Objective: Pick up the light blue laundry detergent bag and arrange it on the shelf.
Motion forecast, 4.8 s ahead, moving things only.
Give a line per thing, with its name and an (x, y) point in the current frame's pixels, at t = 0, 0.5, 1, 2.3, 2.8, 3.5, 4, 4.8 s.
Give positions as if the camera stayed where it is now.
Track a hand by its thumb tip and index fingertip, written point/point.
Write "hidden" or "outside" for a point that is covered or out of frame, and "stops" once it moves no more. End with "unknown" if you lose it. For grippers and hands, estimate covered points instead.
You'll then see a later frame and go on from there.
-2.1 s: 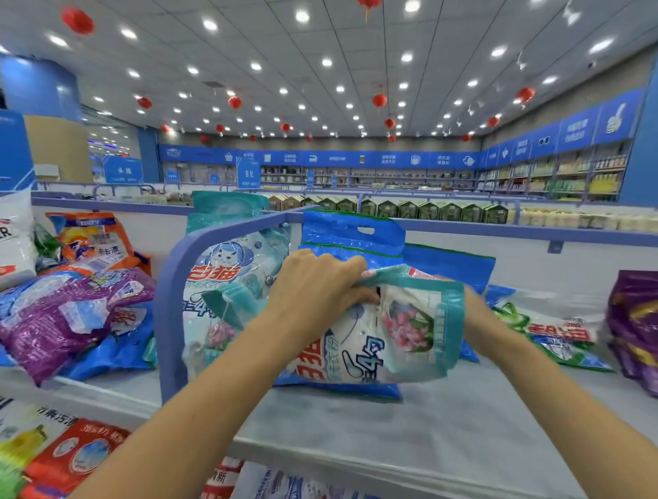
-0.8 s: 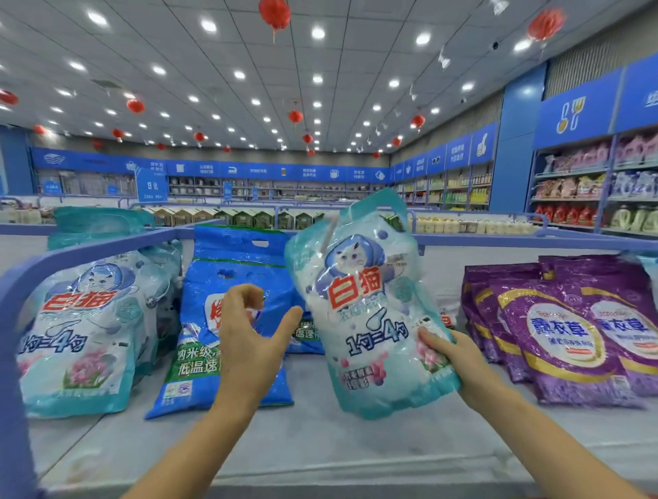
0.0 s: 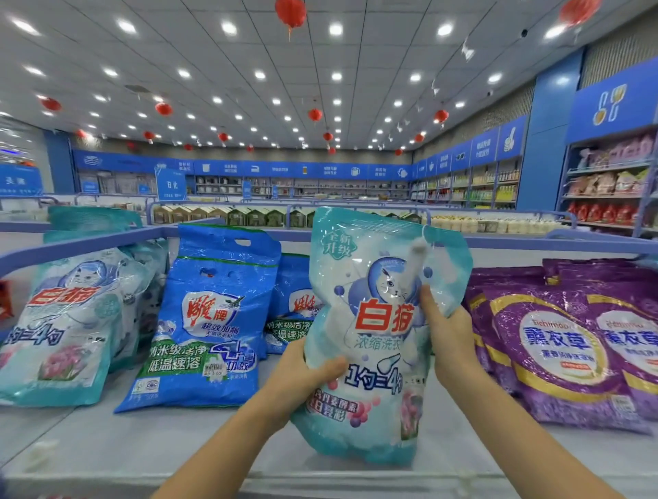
light blue detergent pouch: (378, 334) (361, 341) (361, 340) (138, 343) (57, 315) (7, 342) (4, 341) outside
left hand: (350, 364)/(346, 348) (336, 399)/(340, 369) (329, 394)/(335, 373) outside outside outside outside outside
right hand: (421, 280)/(414, 287) (411, 312)/(400, 311) (422, 331)/(407, 342) (153, 329)/(166, 335) (100, 330)/(97, 333) (22, 347)/(29, 356) (58, 347)/(68, 334) outside

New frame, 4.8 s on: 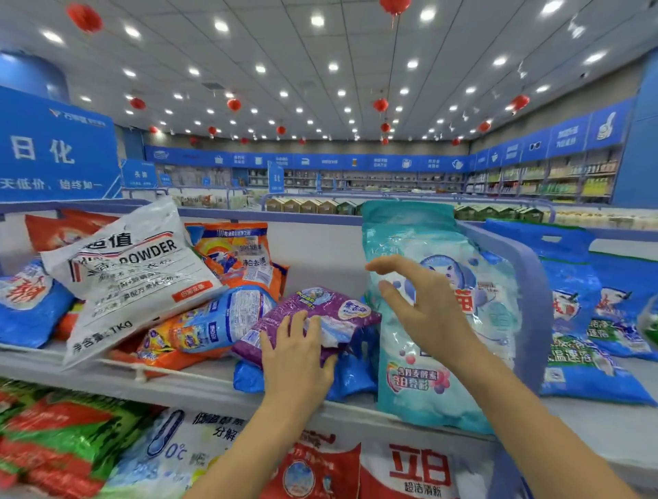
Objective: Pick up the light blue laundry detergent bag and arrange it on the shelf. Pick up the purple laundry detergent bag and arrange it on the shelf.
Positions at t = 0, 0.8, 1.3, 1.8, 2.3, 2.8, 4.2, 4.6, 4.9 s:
purple detergent bag: (308, 324) (242, 299) (215, 283) (184, 269) (166, 267) (290, 299) outside outside outside
left hand: (336, 348)/(316, 308) (210, 306)/(227, 297) (190, 319)/(196, 291) (139, 344)/(161, 287) (149, 318)/(156, 304) (236, 363)/(264, 349) outside outside outside
right hand: (381, 283)/(363, 266) (270, 240)/(266, 237) (198, 206)/(217, 203) (173, 168)/(186, 187) (196, 171)/(213, 155) (370, 225)/(351, 257) outside outside outside

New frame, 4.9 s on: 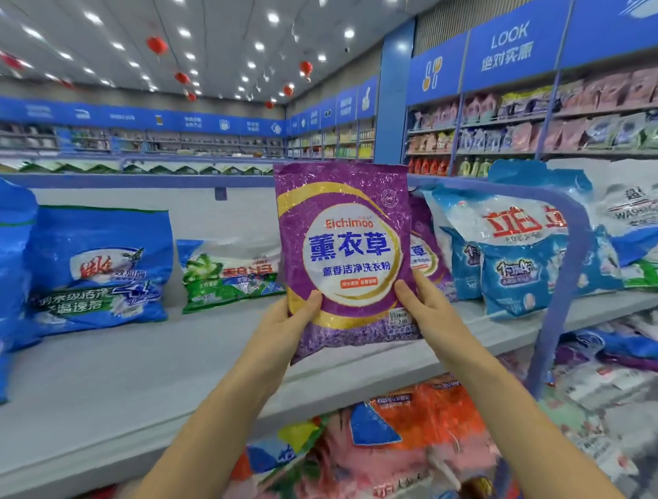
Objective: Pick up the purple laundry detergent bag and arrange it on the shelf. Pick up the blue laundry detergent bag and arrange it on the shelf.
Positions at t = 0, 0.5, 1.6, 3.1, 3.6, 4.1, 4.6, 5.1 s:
purple detergent bag: (347, 255) (419, 262) (443, 259) hidden hidden hidden hidden hidden
left hand: (320, 293)/(332, 289) (395, 285)/(394, 280) (406, 276)/(398, 257) unknown
right hand: (393, 279)/(391, 258) (446, 267)/(436, 262) (457, 263)/(449, 240) unknown

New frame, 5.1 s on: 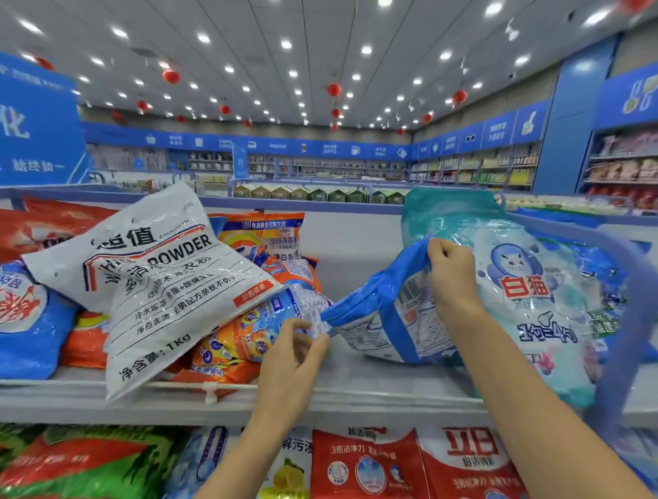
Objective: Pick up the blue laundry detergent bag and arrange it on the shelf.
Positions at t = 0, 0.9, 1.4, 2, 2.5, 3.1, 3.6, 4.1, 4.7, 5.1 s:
blue detergent bag: (396, 309) (446, 367) (421, 336) (394, 303) (358, 247) (349, 260) (335, 282) (424, 295) outside outside
left hand: (330, 330)/(322, 326) (392, 369)/(414, 385) unknown
right hand: (430, 239)/(438, 260) (495, 277)/(459, 311) unknown

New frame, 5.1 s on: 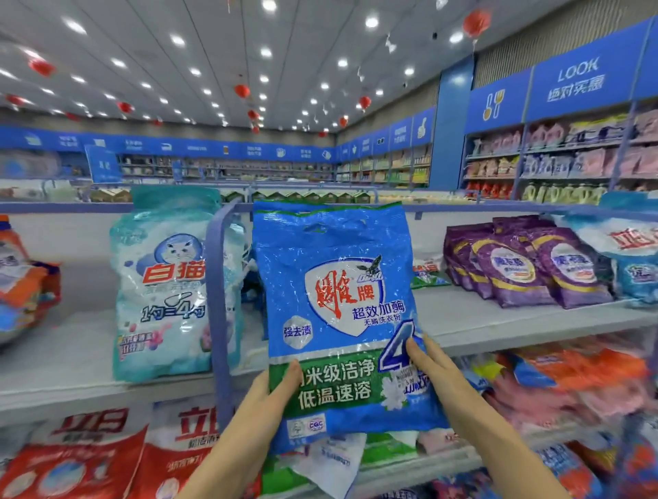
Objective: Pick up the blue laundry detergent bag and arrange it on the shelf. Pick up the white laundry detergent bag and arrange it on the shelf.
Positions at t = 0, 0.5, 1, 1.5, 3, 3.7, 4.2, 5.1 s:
blue detergent bag: (344, 319) (374, 260) (379, 252) (371, 264) (375, 256) (375, 256) (375, 256) hidden
blue detergent bag: (299, 274) (299, 274) (299, 274) (299, 274) (307, 256) (299, 266) (333, 255) hidden
left hand: (303, 369)/(309, 358) (347, 280)/(350, 283) (350, 262)/(345, 269) (331, 270)/(328, 272) (268, 259)/(256, 270) (256, 267)/(246, 274) (242, 326)/(254, 320) unknown
right hand: (409, 348)/(405, 326) (411, 269)/(400, 269) (398, 255)/(393, 257) (381, 266)/(378, 265) (329, 214)/(334, 228) (341, 220)/(339, 219) (365, 251)/(362, 255) unknown

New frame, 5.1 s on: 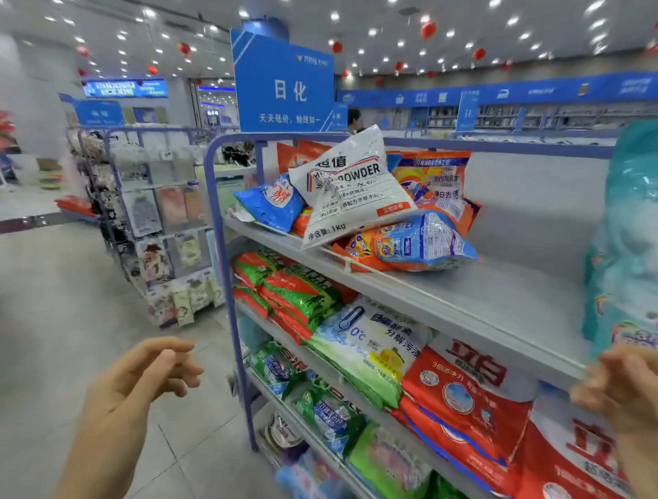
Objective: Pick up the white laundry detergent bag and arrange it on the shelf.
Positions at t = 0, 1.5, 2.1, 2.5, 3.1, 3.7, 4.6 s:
white washing powder bag: (350, 187) (358, 205) (374, 142) (385, 163) (393, 102) hidden hidden

